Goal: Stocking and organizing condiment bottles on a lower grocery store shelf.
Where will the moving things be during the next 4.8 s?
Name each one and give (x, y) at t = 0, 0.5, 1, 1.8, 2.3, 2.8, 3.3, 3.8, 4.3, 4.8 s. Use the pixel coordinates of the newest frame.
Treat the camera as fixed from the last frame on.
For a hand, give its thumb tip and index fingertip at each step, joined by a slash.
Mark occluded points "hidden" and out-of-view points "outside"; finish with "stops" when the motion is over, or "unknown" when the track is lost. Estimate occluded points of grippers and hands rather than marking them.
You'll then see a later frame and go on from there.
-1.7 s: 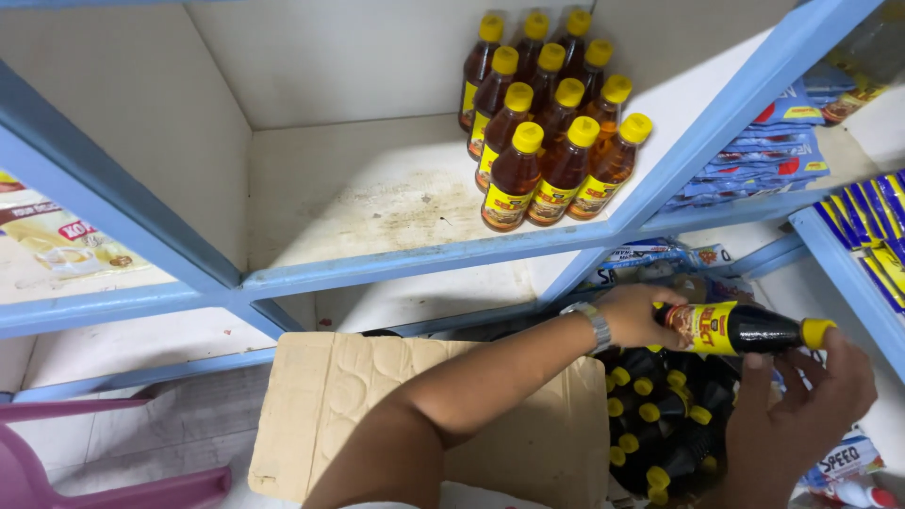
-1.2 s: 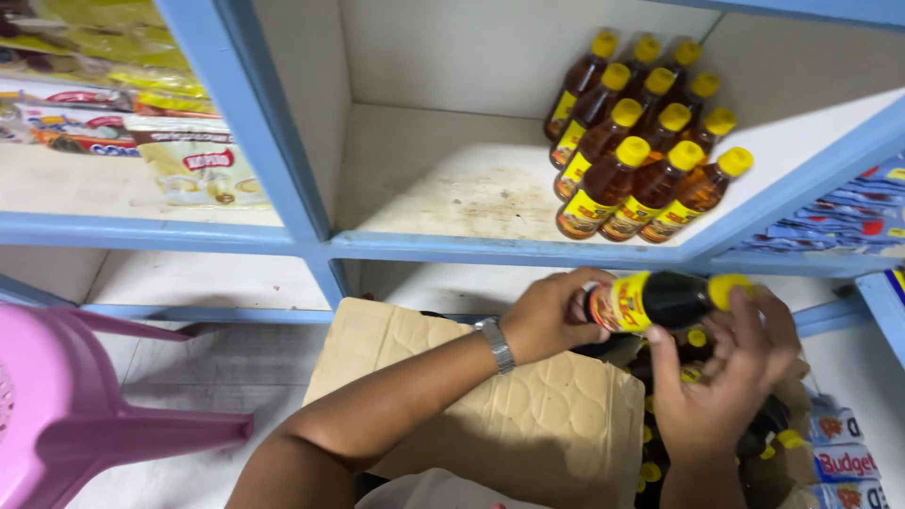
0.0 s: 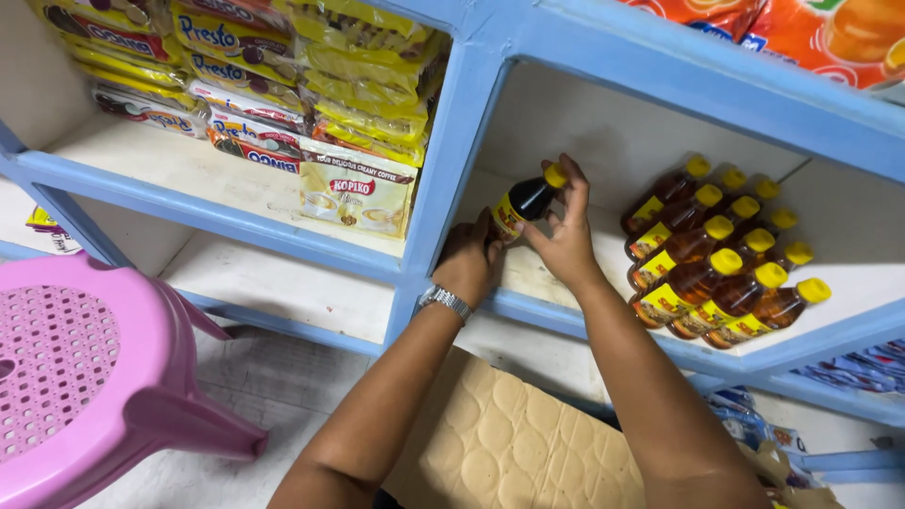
dark soy sauce bottle with yellow cap: (526, 202) (508, 200) (490, 173) (492, 152) (494, 145) (486, 142) (487, 147) stops
left hand: (503, 243)/(484, 211) (495, 252)/(474, 213) (493, 254)/(476, 202) (497, 247)/(479, 191) (492, 206)/(475, 179) (494, 215)/(478, 179) (499, 223)/(482, 184) (576, 296)/(585, 254) outside outside
right hand: (519, 225)/(562, 160) (508, 230)/(535, 213) (506, 234)/(500, 203) (502, 218)/(489, 189) (491, 208)/(490, 185) (491, 210)/(494, 181) (543, 303)/(538, 276) (697, 506)/(697, 484) outside outside

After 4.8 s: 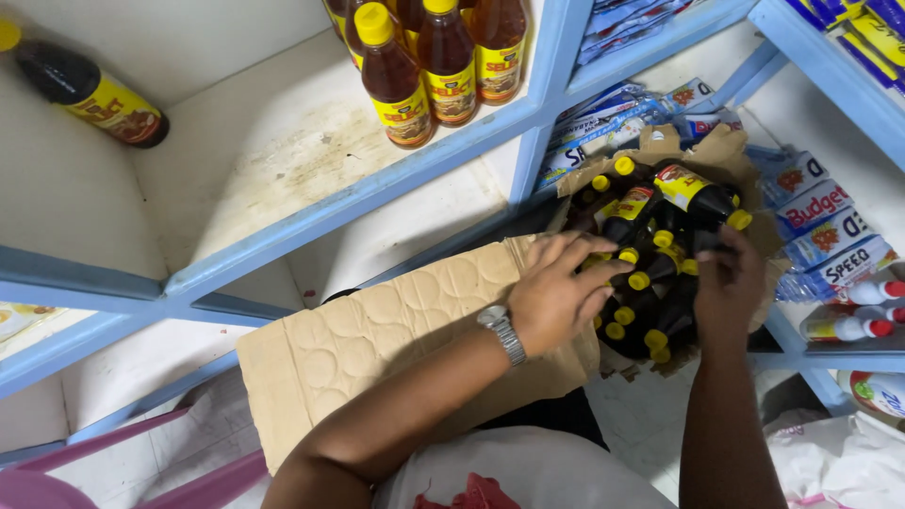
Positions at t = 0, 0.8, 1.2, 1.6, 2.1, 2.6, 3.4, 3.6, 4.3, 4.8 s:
dark soy sauce bottle with yellow cap: (696, 194) (701, 206) (705, 222) (682, 247) (678, 230) (697, 247) (773, 236) (730, 236) (361, 164) (214, 158)
left hand: (604, 294)/(627, 268) (643, 229)/(648, 201) (653, 251)/(659, 217) (671, 272)/(689, 224) (688, 255)/(665, 227) (686, 270)/(661, 238) (734, 256)/(741, 228) (678, 259)/(701, 214) (347, 216)/(320, 158) (216, 211)/(165, 166)
right hand: (702, 258)/(722, 235) (705, 238)/(736, 228) (698, 262)/(728, 246) (679, 266)/(700, 239) (685, 268)/(714, 247) (672, 265)/(711, 243) (746, 260)/(792, 230) (712, 256)/(764, 219) (405, 188)/(406, 115) (261, 172)/(238, 111)

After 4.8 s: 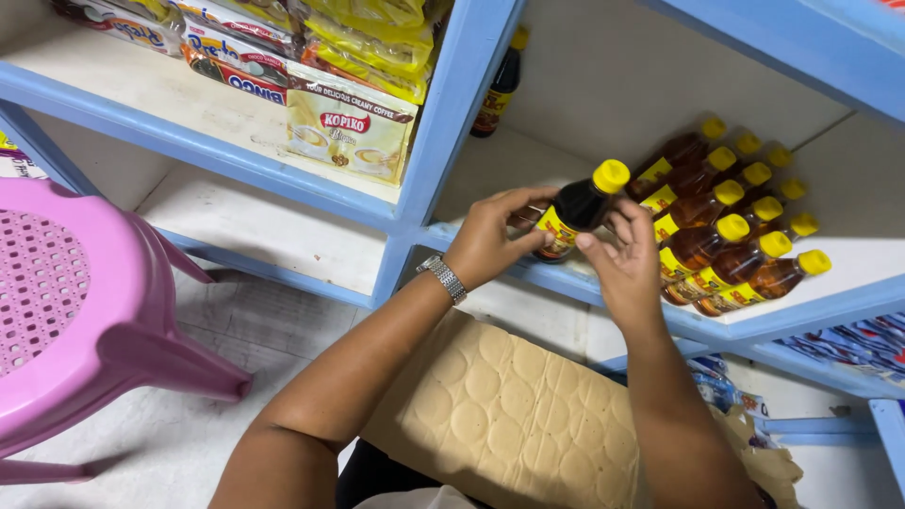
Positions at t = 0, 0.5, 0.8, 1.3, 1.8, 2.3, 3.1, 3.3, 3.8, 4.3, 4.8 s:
dark soy sauce bottle with yellow cap: (577, 211) (531, 176) (519, 151) (507, 133) (501, 119) (496, 113) (494, 124) stops
left hand: (547, 238)/(556, 192) (512, 203)/(506, 160) (504, 203)/(487, 148) (498, 209)/(477, 160) (498, 201)/(478, 149) (500, 207)/(479, 151) (499, 212)/(501, 160) (502, 218)/(515, 162) (518, 223)/(525, 184) (758, 465)/(795, 462) (699, 482)/(726, 473)
right hand: (582, 239)/(611, 200) (541, 196)/(560, 161) (523, 182)/(544, 151) (508, 197)/(514, 166) (501, 204)/(498, 151) (499, 206)/(496, 149) (529, 222)/(528, 177) (566, 265)/(569, 224) outside/(765, 495) (724, 494)/(738, 480) (672, 482)/(733, 479)

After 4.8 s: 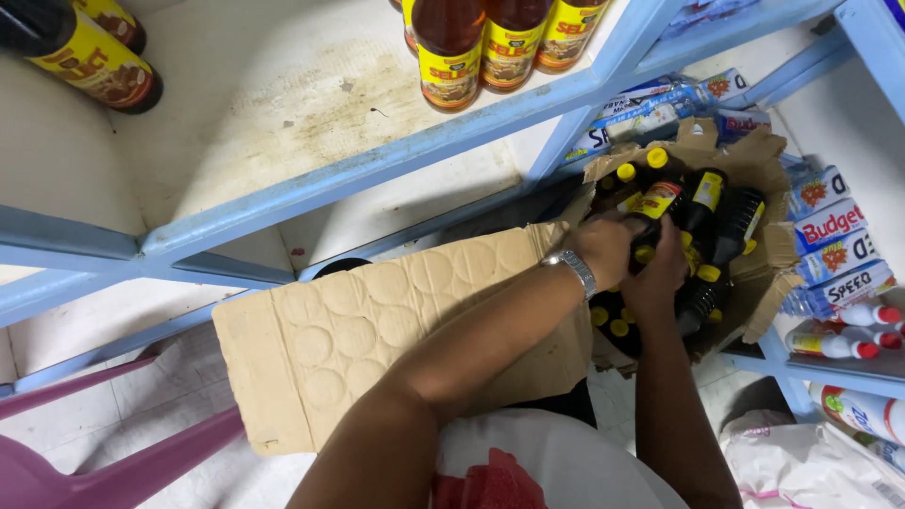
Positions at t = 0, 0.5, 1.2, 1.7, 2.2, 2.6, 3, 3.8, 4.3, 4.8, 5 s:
dark soy sauce bottle with yellow cap: (652, 212) (653, 221) (666, 229) (658, 241) (683, 265) (682, 266) (693, 252) (661, 240) (412, 191) (211, 142) (180, 128)
left hand: (626, 254)/(650, 225) (610, 292)/(627, 251) (626, 294)/(630, 245) (624, 285)/(622, 264) (624, 276)/(618, 260) (638, 259)/(642, 228) (652, 224)/(666, 188) (639, 220)/(638, 171) (382, 275)/(270, 162) (186, 212)/(39, 147) (163, 193)/(18, 131)
right hand: (617, 255)/(669, 217) (671, 199)/(685, 178) (679, 236)/(713, 214) (701, 242)/(722, 233) (730, 276)/(735, 255) (724, 286)/(734, 267) (733, 289)/(731, 271) (671, 296)/(685, 241) (466, 247)/(467, 192) (270, 190)/(250, 141) (237, 181)/(219, 136)

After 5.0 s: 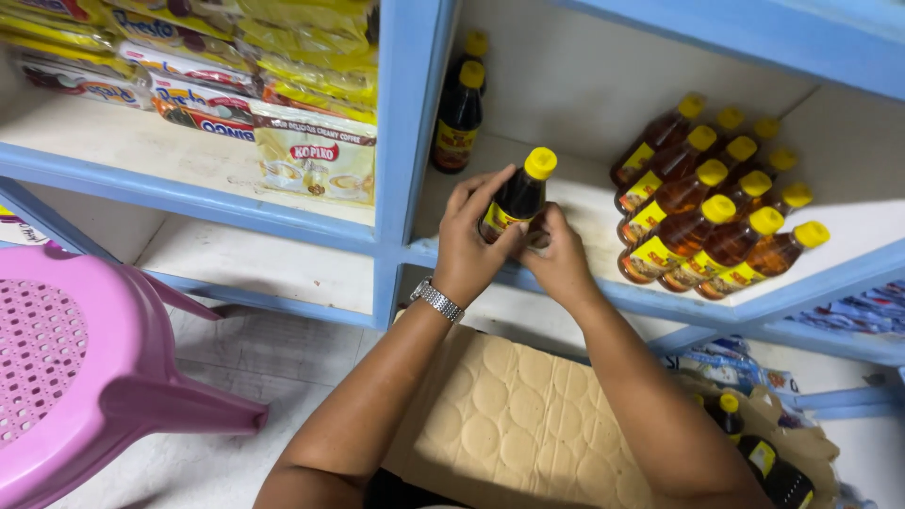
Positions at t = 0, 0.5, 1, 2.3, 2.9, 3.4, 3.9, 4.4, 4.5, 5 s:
dark soy sauce bottle with yellow cap: (516, 199) (492, 186) (477, 166) (445, 151) (439, 159) stops
left hand: (520, 229)/(509, 168) (495, 212)/(467, 157) (476, 216)/(448, 163) (478, 222)/(476, 190) (492, 234)/(494, 215) (610, 305)/(616, 290) outside outside outside outside
right hand: (510, 241)/(523, 214) (493, 231)/(503, 202) (480, 217)/(493, 181) (486, 214)/(475, 190) (572, 291)/(558, 269) outside outside outside outside outside

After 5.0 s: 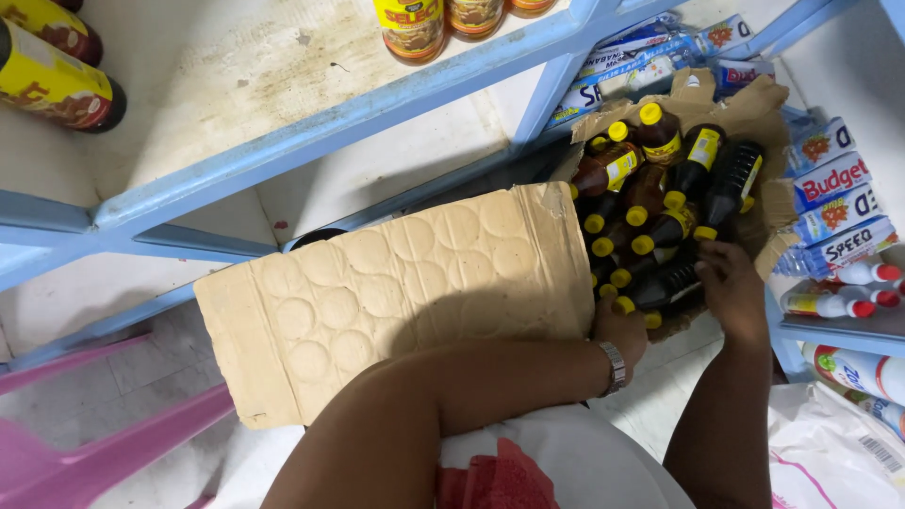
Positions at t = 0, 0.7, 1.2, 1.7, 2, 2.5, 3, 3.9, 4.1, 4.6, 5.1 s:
dark soy sauce bottle with yellow cap: (662, 288) (680, 290) (713, 294) (723, 288) (714, 263) (660, 234) (422, 178) (188, 41) (202, 11) outside outside
left hand: (641, 316)/(620, 295) (667, 301)/(657, 299) (718, 303)/(705, 289) (708, 312)/(732, 270) (696, 278)/(705, 230) (623, 289)/(629, 202) (400, 244)/(358, 143) (189, 97)/(116, 21) (212, 68)/outside outside outside
right hand: (702, 263)/(713, 244) (699, 269)/(690, 257) (729, 292)/(723, 276) (721, 291)/(725, 252) (731, 292)/(727, 255) (663, 273)/(683, 218) (477, 214)/(467, 153) (255, 93)/(244, 45) (263, 70)/(252, 21) (282, 30)/outside (291, 9)/outside

